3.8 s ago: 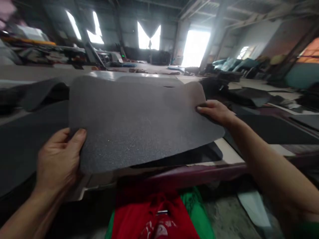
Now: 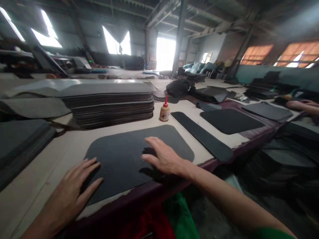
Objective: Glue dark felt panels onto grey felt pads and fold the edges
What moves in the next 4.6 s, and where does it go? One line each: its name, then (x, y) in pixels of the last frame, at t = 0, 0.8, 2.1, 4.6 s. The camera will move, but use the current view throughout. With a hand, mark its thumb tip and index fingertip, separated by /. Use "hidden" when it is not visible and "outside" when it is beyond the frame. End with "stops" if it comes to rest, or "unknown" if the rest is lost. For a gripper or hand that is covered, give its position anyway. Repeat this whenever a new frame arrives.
grey felt pad: (136, 158) (137, 158) (138, 156) (93, 6)
left hand: (98, 180)/(100, 167) (99, 181)/(100, 165) (100, 181)/(101, 164) outside
right hand: (143, 155)/(144, 139) (152, 137)/(157, 128) (166, 136)/(173, 128) (156, 17)/(161, 20)

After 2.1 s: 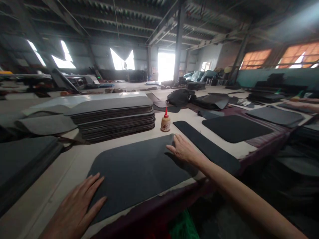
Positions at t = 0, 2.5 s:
grey felt pad: (140, 170) (99, 43)
left hand: (102, 199)/(103, 180) outside/(12, 40)
right hand: (168, 148)/(174, 139) (152, 45)/(156, 45)

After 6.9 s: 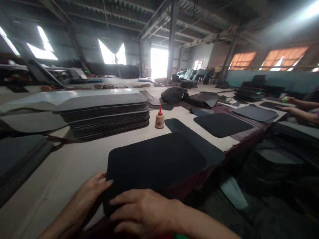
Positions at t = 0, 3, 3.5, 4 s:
dark rounded felt panel: (155, 167) hidden hidden (128, 171)
glue bottle with red nozzle: (160, 120) hidden (140, 134) (118, 155)

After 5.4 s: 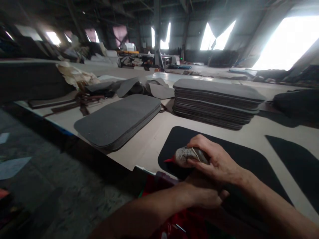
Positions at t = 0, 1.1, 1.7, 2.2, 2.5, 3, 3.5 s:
dark rounded felt panel: (219, 169) (207, 158) (211, 160) (207, 157) (206, 157) (206, 156) (212, 161)
glue bottle with red nozzle: (189, 157) (199, 125) (265, 142) (314, 163) outside outside (275, 205)
left hand: (231, 194)/(226, 183) (230, 195)/(228, 182) (224, 190)/(228, 181) (223, 187)/(226, 179) (224, 187)/(226, 179) (225, 187)/(226, 179) (182, 148)/(184, 145)
right hand: (191, 159)/(189, 151) (200, 125)/(199, 120) (268, 140)/(267, 135) outside/(318, 156) outside outside (275, 205)/(273, 191)

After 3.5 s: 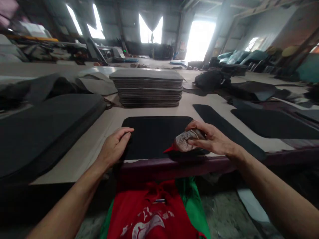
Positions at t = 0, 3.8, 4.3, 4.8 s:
dark rounded felt panel: (160, 135) (159, 123) stops
glue bottle with red nozzle: (188, 141) (188, 99) stops
long dark felt strip: (227, 129) (237, 114) (192, 131) (171, 133)
right hand: (190, 142)/(189, 134) (246, 100)/(244, 108) (193, 121)/(195, 130) (192, 125)/(181, 141)

